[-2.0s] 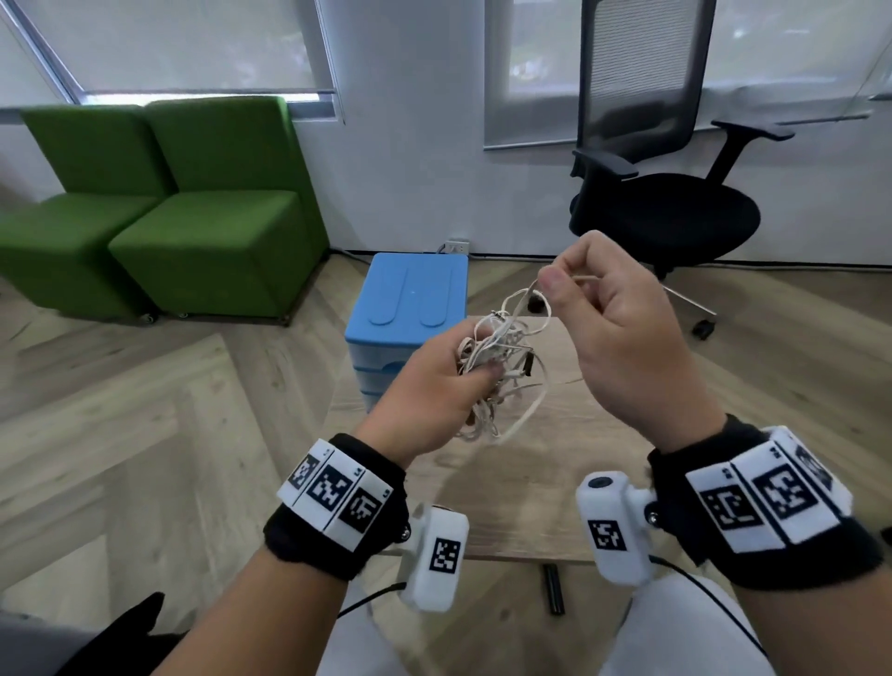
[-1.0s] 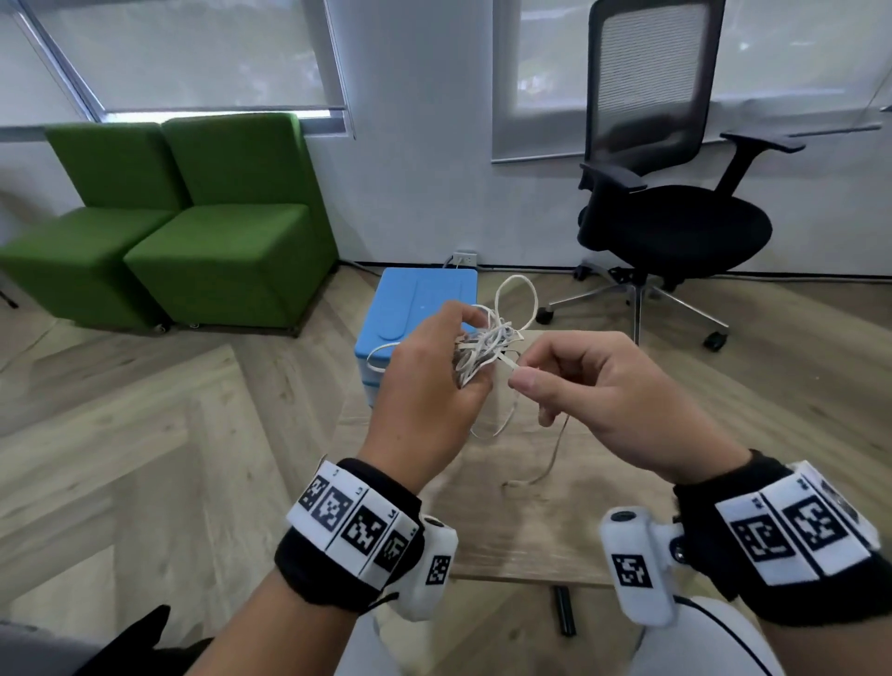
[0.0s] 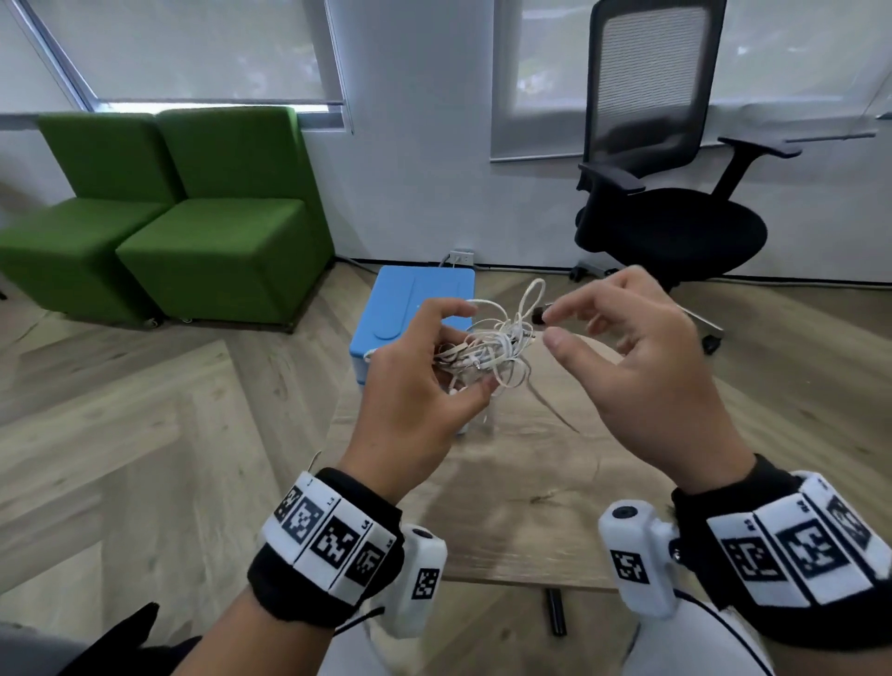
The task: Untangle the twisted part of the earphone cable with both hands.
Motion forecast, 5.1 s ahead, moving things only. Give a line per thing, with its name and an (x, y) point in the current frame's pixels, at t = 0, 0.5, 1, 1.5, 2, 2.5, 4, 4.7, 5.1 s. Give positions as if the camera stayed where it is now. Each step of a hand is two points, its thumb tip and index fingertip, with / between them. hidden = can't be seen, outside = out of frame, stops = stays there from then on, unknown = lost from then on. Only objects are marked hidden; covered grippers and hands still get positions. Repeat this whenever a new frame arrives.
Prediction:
tangled white earphone cable: (491, 351) (488, 371) (491, 374) (488, 373) (462, 348) (467, 368) (500, 406) (507, 415) (493, 382)
left hand: (507, 373)/(481, 315) (515, 387)/(512, 339) (515, 379)/(509, 326) (495, 385)/(503, 324) (461, 355)/(463, 283) (466, 376)/(443, 256) (502, 409)/(493, 260) (510, 387)/(495, 280) (489, 354)/(486, 294)
right hand: (546, 330)/(546, 324) (510, 364)/(514, 364) (509, 331)/(523, 371) (675, 169)/(677, 216) (543, 354)/(534, 392) (576, 318)/(561, 299) (482, 342)/(487, 352) (494, 362)/(495, 385) (535, 316)/(531, 324)

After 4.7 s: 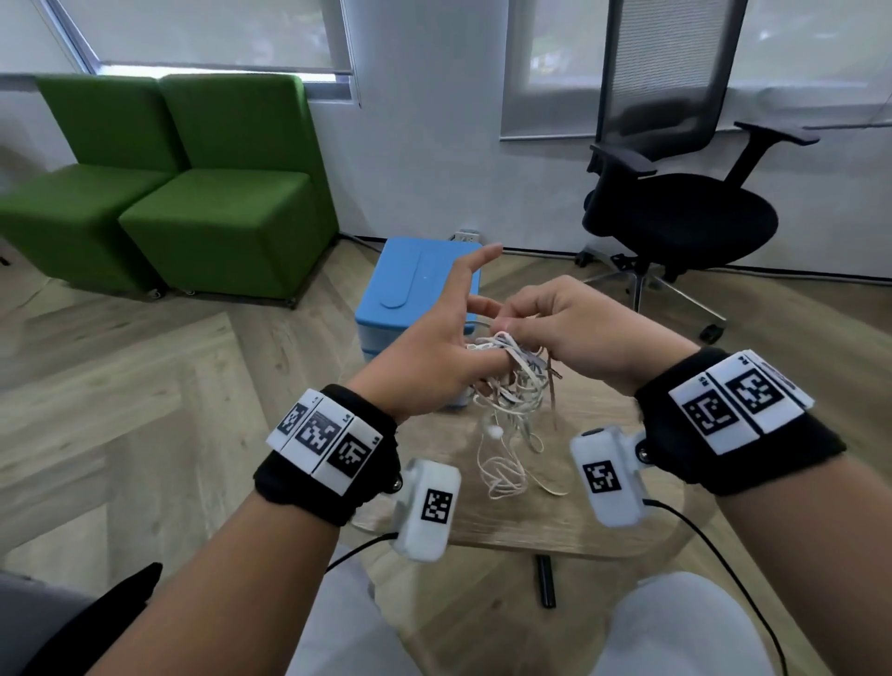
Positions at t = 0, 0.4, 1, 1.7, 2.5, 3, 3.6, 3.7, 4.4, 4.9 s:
tangled white earphone cable: (511, 383) (498, 352) (507, 333) (491, 345) (470, 326) (467, 341) (459, 337) (457, 336) (471, 328) (473, 326)
left hand: (515, 356)/(504, 249) (496, 323)/(495, 264) (502, 319)/(515, 302) (499, 341)/(502, 314) (488, 320)/(468, 295) (473, 336)/(463, 315) (458, 314)/(458, 293) (461, 311)/(459, 290) (475, 317)/(474, 292) (475, 309)/(472, 290)
right hand: (500, 332)/(501, 353) (544, 283)/(540, 291) (539, 298)/(550, 327) (576, 248)/(598, 296) (498, 351)/(519, 382) (642, 231)/(647, 264) (555, 282)/(594, 298) (518, 320)/(538, 328) (604, 262)/(587, 267) (566, 312)/(509, 281)

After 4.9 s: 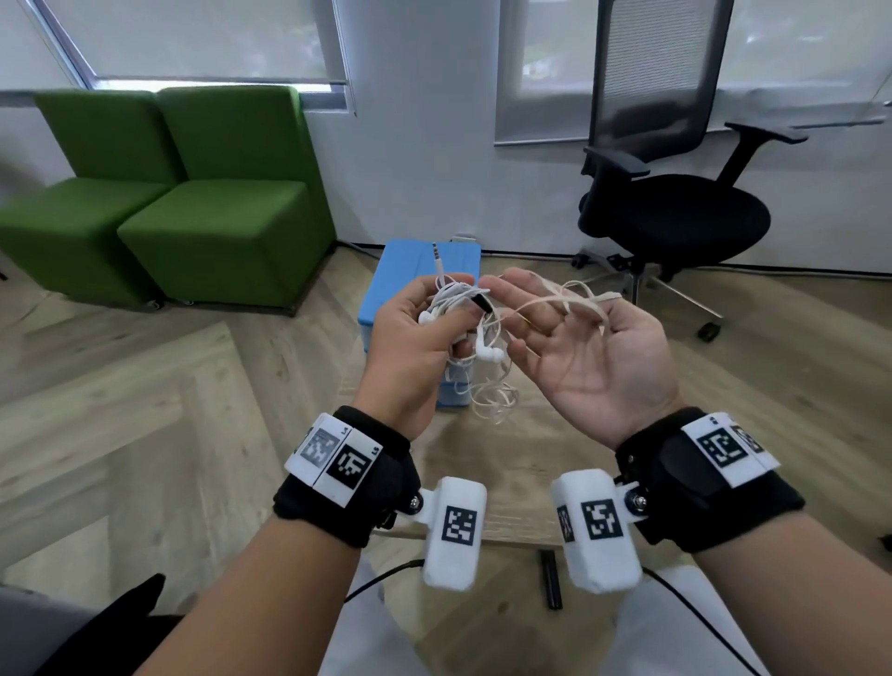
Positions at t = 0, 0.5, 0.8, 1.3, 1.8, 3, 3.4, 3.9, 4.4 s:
tangled white earphone cable: (474, 323) (469, 316) (442, 292) (459, 287) (460, 297) (462, 312) (456, 318) (442, 299) (471, 297)
left hand: (476, 307)/(472, 289) (471, 301)/(464, 282) (435, 273)/(424, 245) (453, 273)/(449, 249) (456, 278)/(450, 254) (461, 293)/(455, 264) (452, 305)/(449, 277) (438, 282)/(438, 251) (463, 273)/(466, 251)
right hand: (565, 307)/(508, 279) (504, 337)/(514, 253) (614, 232)/(628, 197) (600, 349)/(552, 279) (575, 311)/(539, 249) (537, 298)/(543, 311) (587, 293)/(582, 299) (571, 319)/(566, 332) (543, 316)/(538, 280)

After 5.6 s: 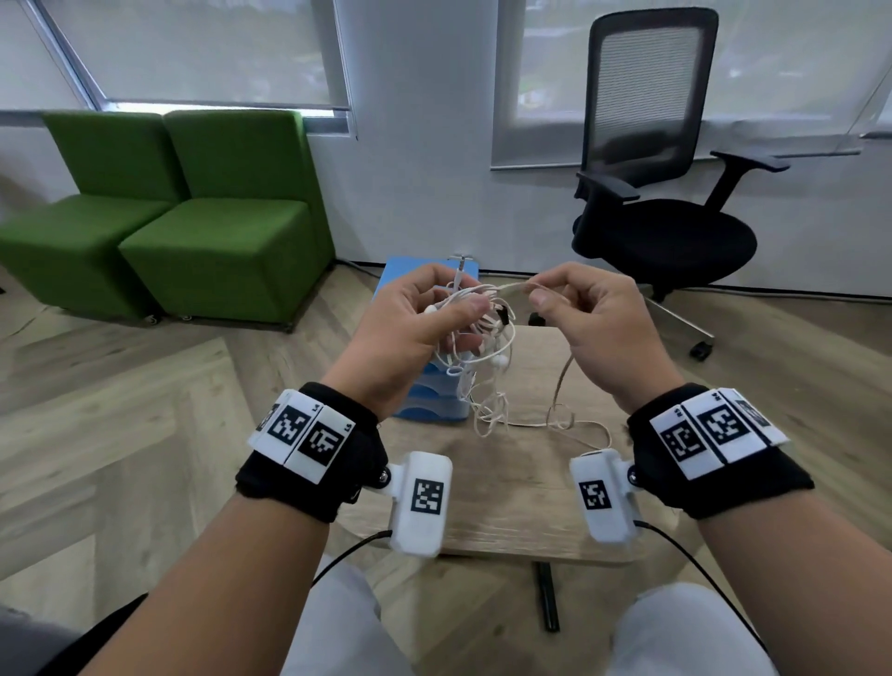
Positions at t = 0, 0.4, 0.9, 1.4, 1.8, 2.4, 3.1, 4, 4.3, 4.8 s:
tangled white earphone cable: (475, 332) (479, 334) (482, 338) (477, 356) (486, 354) (496, 347) (500, 358) (510, 347) (513, 342) (505, 350)
left hand: (482, 303)/(479, 296) (492, 315)/(484, 301) (496, 323)/(486, 308) (492, 339)/(481, 313) (501, 343)/(485, 305) (515, 347)/(498, 284) (507, 347)/(502, 294) (518, 321)/(506, 259) (519, 309)/(504, 254) (512, 314)/(499, 266)
right hand: (537, 288)/(528, 290) (528, 281)/(514, 275) (511, 288)/(509, 300) (483, 314)/(483, 320) (490, 313)/(492, 324) (511, 292)/(503, 306) (505, 328)/(503, 327) (524, 302)/(521, 321) (530, 294)/(532, 303) (534, 305)/(525, 320)

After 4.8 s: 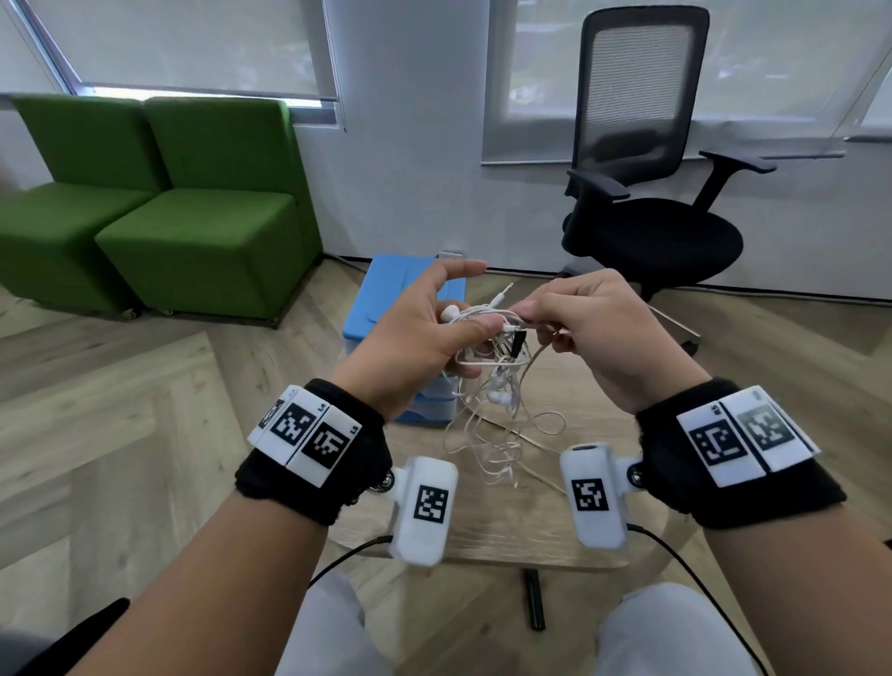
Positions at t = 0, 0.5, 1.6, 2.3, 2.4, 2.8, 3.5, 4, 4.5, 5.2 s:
tangled white earphone cable: (492, 354) (476, 348) (474, 345) (472, 337) (461, 342) (471, 336) (485, 344) (480, 348) (484, 356) (473, 355)
left hand: (500, 317)/(487, 266) (482, 306)/(471, 271) (496, 329)/(485, 319) (486, 320)/(475, 314) (481, 317)/(472, 313) (486, 301)/(478, 312) (498, 315)/(489, 316) (494, 315)/(489, 326) (492, 327)/(489, 336) (481, 319)/(480, 334)
right hand: (522, 307)/(513, 323) (487, 338)/(480, 341) (575, 252)/(560, 268) (514, 314)/(517, 333) (568, 241)/(553, 262) (597, 281)/(588, 301) (539, 259)/(539, 272) (510, 335)/(498, 265) (616, 261)/(609, 255) (578, 266)/(570, 275)

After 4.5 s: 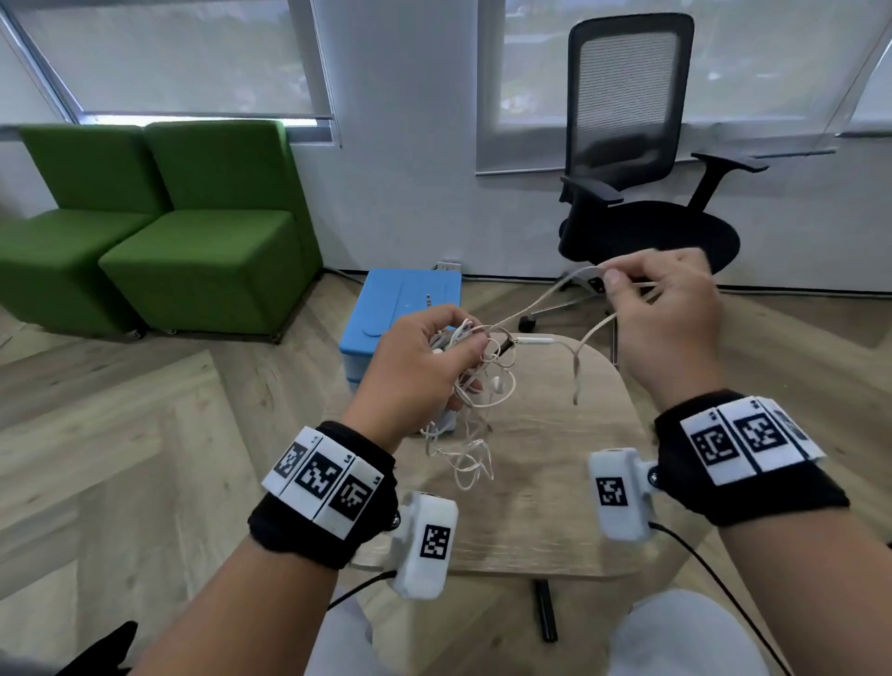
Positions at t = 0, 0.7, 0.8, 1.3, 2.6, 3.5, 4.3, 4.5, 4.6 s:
tangled white earphone cable: (479, 365) (467, 366) (460, 368) (465, 360) (495, 362) (466, 338) (444, 325) (407, 268) (391, 246)
left hand: (485, 337)/(483, 345) (474, 330)/(474, 344) (464, 333)/(466, 349) (467, 324)/(467, 337) (488, 318)/(497, 331) (447, 304)/(465, 314) (426, 273)/(453, 284) (387, 219)/(412, 220) (369, 192)/(386, 192)
right hand: (606, 267)/(598, 261) (568, 273)/(560, 282) (629, 256)/(621, 266) (513, 341)/(497, 273) (540, 285)/(538, 297) (592, 257)/(587, 266) (519, 361)/(492, 376) (527, 366)/(517, 398) (531, 369)/(522, 391)

